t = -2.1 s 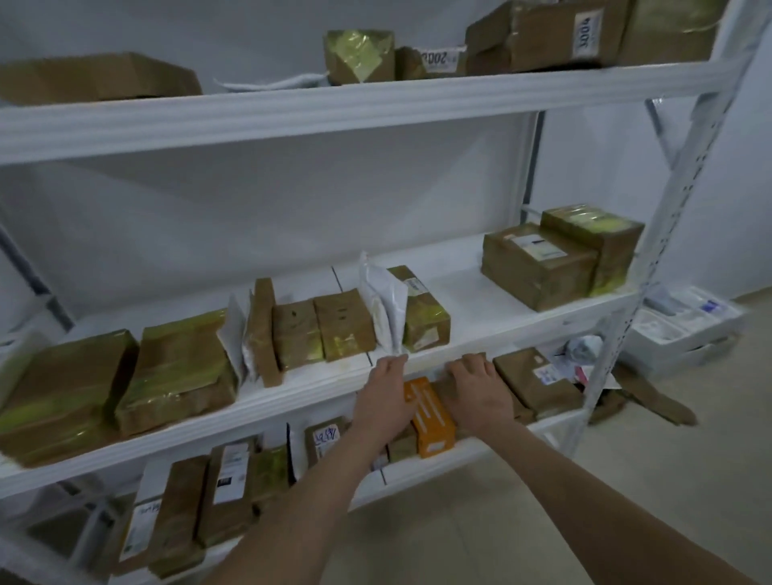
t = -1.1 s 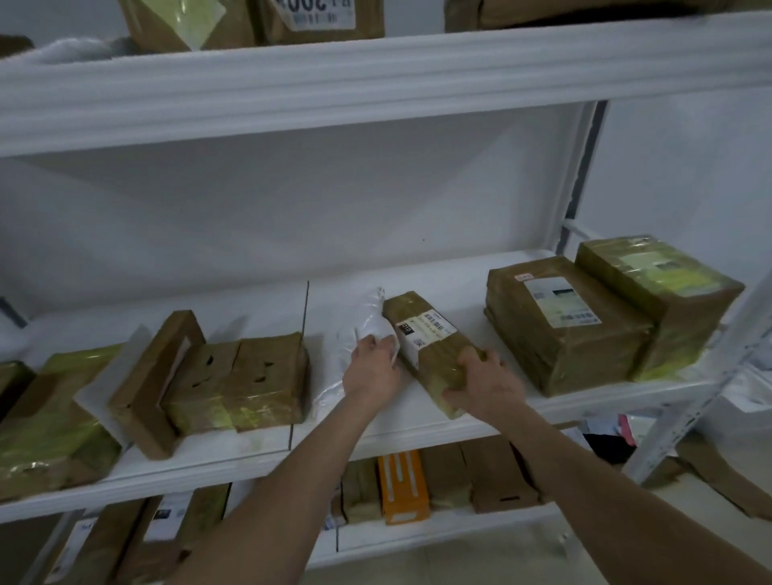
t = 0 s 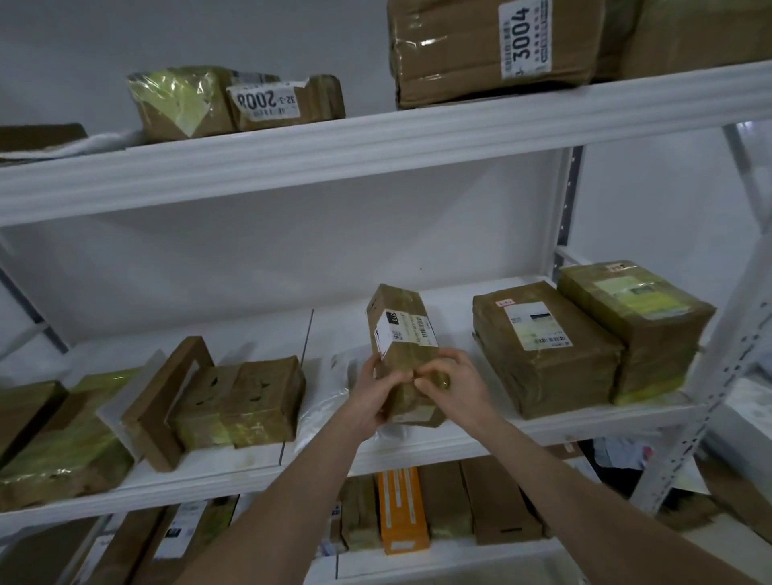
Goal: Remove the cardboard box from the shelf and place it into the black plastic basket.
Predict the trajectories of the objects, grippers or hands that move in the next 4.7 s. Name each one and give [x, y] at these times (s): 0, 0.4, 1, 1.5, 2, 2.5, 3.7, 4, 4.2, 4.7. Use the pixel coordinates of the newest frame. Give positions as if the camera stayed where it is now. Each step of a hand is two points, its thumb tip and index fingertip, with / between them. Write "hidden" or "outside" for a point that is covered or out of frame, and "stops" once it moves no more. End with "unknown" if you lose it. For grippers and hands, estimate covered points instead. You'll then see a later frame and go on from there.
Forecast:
long narrow taped cardboard box: [404, 350] [453, 374] [467, 360] stops
large white plastic mailer: [350, 376] [350, 376] [353, 373] [357, 317] [335, 358] [340, 391] [350, 394] [282, 461] [209, 516] outside
left hand: [416, 374]/[396, 352] [426, 387]/[437, 371] [342, 413]/[340, 386] [355, 348]/[347, 356] [315, 366]/[309, 363] [331, 343]/[329, 325] [318, 406]/[310, 389] [250, 479]/[243, 461] [183, 542]/[175, 522] outside
right hand: [413, 381]/[414, 371] [432, 410]/[431, 387] [369, 408]/[393, 378] [416, 338]/[416, 339] [415, 351]/[415, 333] [372, 361]/[378, 330] [382, 370]/[391, 364] [314, 425]/[327, 419] [249, 473]/[269, 462] outside

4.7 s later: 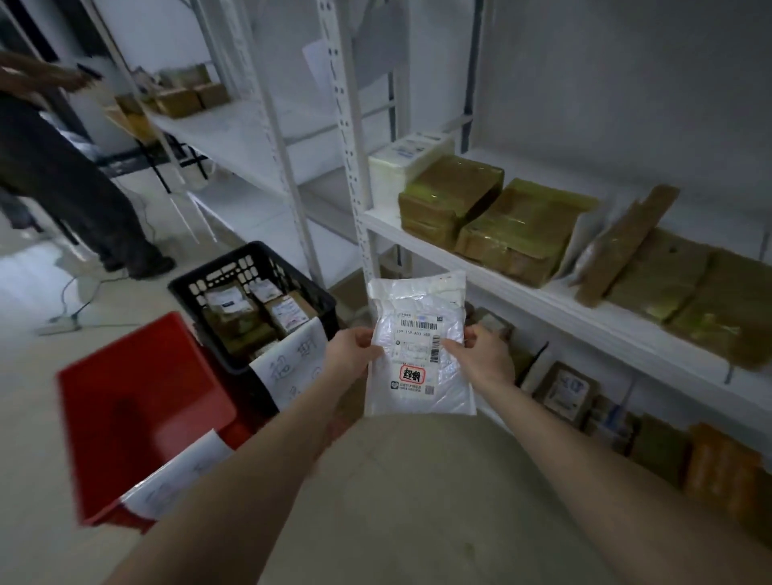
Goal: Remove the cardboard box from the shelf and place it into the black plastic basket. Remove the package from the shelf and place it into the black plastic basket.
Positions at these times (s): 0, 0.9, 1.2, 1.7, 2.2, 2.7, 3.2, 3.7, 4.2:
large white plastic mailer: [417, 346] [266, 297] [245, 302] [250, 345] [251, 341] [245, 337] [245, 337] hidden hidden
left hand: [380, 350]/[381, 338] [246, 293]/[237, 297] [221, 297]/[211, 298] [236, 338]/[235, 330] [239, 336]/[243, 325] [267, 302]/[278, 286] [370, 298]/[392, 279] [566, 371]/[607, 336] outside
right hand: [442, 337]/[453, 339] [271, 284]/[280, 277] [256, 283]/[260, 278] [259, 326]/[258, 323] [264, 322]/[262, 314] [292, 300]/[303, 283] [403, 309]/[426, 290] [611, 395]/[646, 361] outside

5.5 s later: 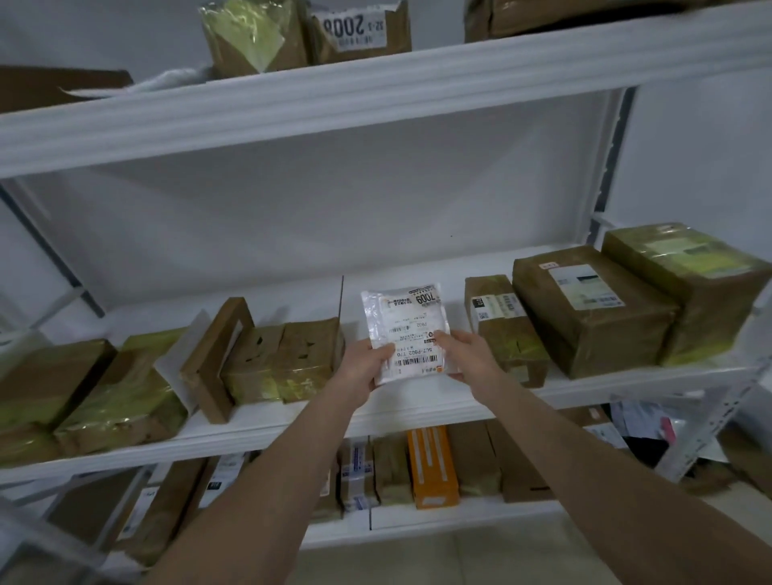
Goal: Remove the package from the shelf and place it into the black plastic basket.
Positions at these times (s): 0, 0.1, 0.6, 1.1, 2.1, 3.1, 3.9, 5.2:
small white plastic mailer: [408, 332] [409, 335] [420, 353] [454, 342] stops
small cardboard box with 010 label: [309, 358] [309, 358] [309, 358] [306, 357] [358, 342] [402, 332] [382, 368] [374, 359]
left hand: [396, 352]/[397, 347] [394, 354]/[395, 349] [401, 365]/[394, 354] [336, 349]/[337, 322] [332, 355]/[324, 332] [367, 358]/[371, 325] [352, 353]/[352, 367] [346, 379]/[342, 354]
right hand: [433, 339]/[436, 338] [433, 346]/[433, 343] [418, 377]/[410, 350] [387, 359]/[396, 338] [385, 346]/[389, 338] [429, 333]/[427, 342] [411, 343]/[409, 327] [401, 372]/[404, 351]

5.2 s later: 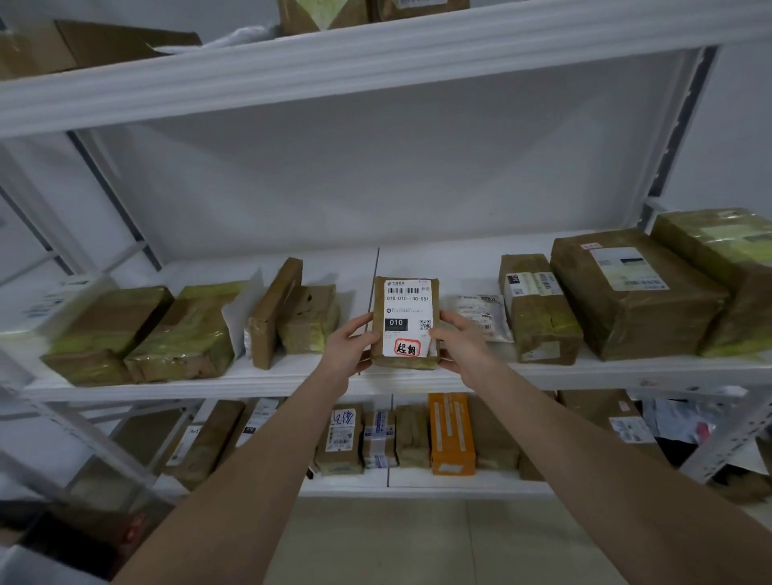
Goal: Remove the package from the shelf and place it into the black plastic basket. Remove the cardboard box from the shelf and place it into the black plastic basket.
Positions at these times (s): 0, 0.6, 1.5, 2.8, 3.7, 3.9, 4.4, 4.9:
small cardboard box with 010 label: [405, 321] [295, 402] outside outside outside outside hidden hidden
flat brown cardboard box: [275, 311] [275, 311] [275, 311] [275, 311] [275, 311] [275, 311] [275, 311] [276, 292]
left hand: [379, 335]/[376, 313] [271, 423]/[266, 414] outside outside [16, 486]/[39, 449] [93, 474]/[114, 434] [245, 390]/[259, 356] [287, 306]/[285, 275]
right hand: [431, 334]/[435, 315] [323, 397]/[326, 386] outside outside [37, 474]/[62, 440] [114, 464]/[137, 432] [268, 400]/[289, 369] [310, 329]/[305, 305]

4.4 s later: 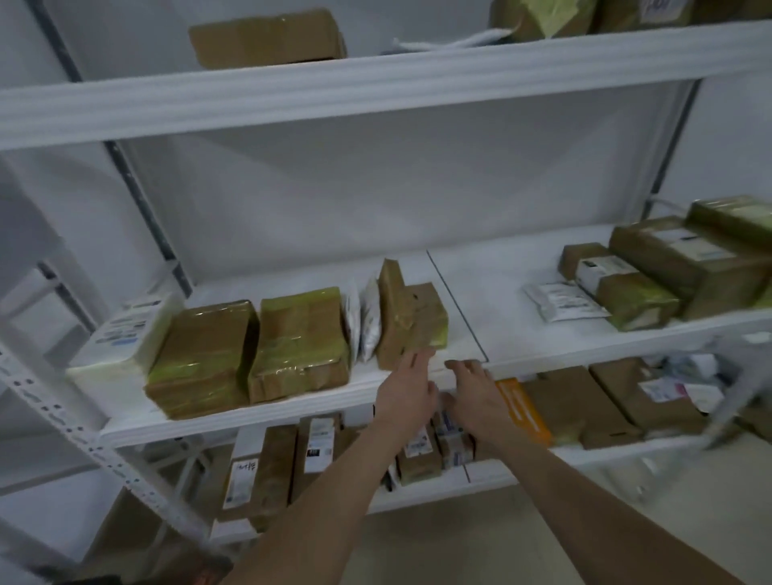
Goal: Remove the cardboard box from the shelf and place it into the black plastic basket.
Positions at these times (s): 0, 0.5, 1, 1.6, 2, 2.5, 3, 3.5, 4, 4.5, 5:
small cardboard box with 060 label: [426, 316] [425, 310] [469, 303] [502, 297] [509, 286] [532, 274] [550, 271] [545, 294] [544, 274] [544, 281] [511, 292]
flat brown cardboard box: [393, 312] [394, 289] [423, 289] [444, 322] stops
left hand: [430, 378]/[431, 345] [418, 301]/[404, 272] [433, 302]/[421, 278] [485, 294]/[477, 299] [491, 305]/[480, 281] [511, 270]/[506, 268] [514, 293]/[518, 285] [508, 281]/[503, 291] [528, 284]/[493, 289] [520, 302]/[498, 287] [482, 318]/[462, 301]
right hand: [443, 388]/[448, 357] [435, 322]/[420, 301] [493, 303]/[469, 296] [489, 303]/[510, 279] [537, 274]/[531, 287] [553, 283]/[543, 276] [560, 281]/[561, 284] [561, 285]/[553, 282] [542, 290]/[533, 286] [551, 297]/[542, 278] [509, 303]/[499, 286]

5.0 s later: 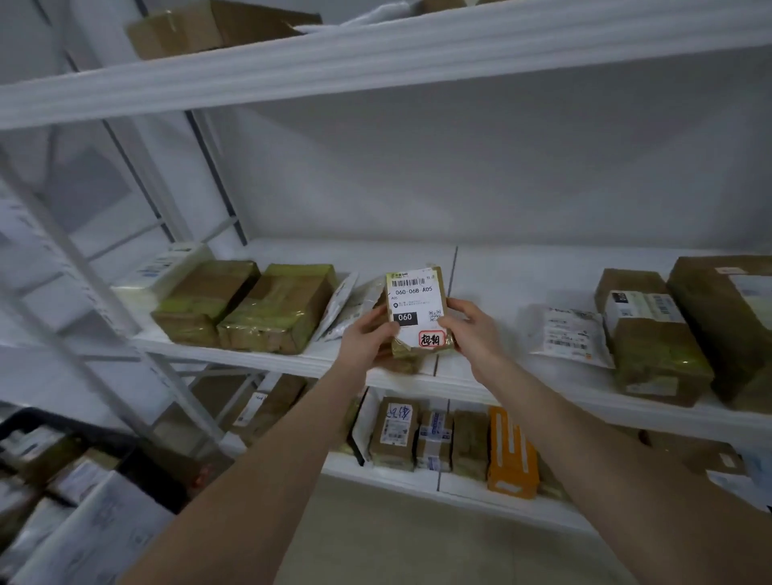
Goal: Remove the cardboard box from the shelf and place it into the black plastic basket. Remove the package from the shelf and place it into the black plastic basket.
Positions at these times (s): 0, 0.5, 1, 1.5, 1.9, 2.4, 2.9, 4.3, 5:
small cardboard box with 060 label: [417, 310] [189, 384] outside outside outside outside outside hidden hidden
flat brown cardboard box: [384, 344] [384, 344] hidden hidden hidden hidden hidden [410, 328] [456, 299]
left hand: [399, 330]/[392, 308] [196, 399]/[193, 389] outside outside outside outside [82, 437]/[89, 410] [385, 346]/[380, 334] [418, 324]/[415, 313]
right hand: [439, 322]/[443, 301] [245, 379]/[250, 358] [39, 468]/[55, 450] [12, 481]/[9, 467] [35, 512]/[29, 505] [31, 519]/[36, 496] [94, 426]/[121, 397] [439, 337]/[445, 352] [488, 321]/[492, 312]

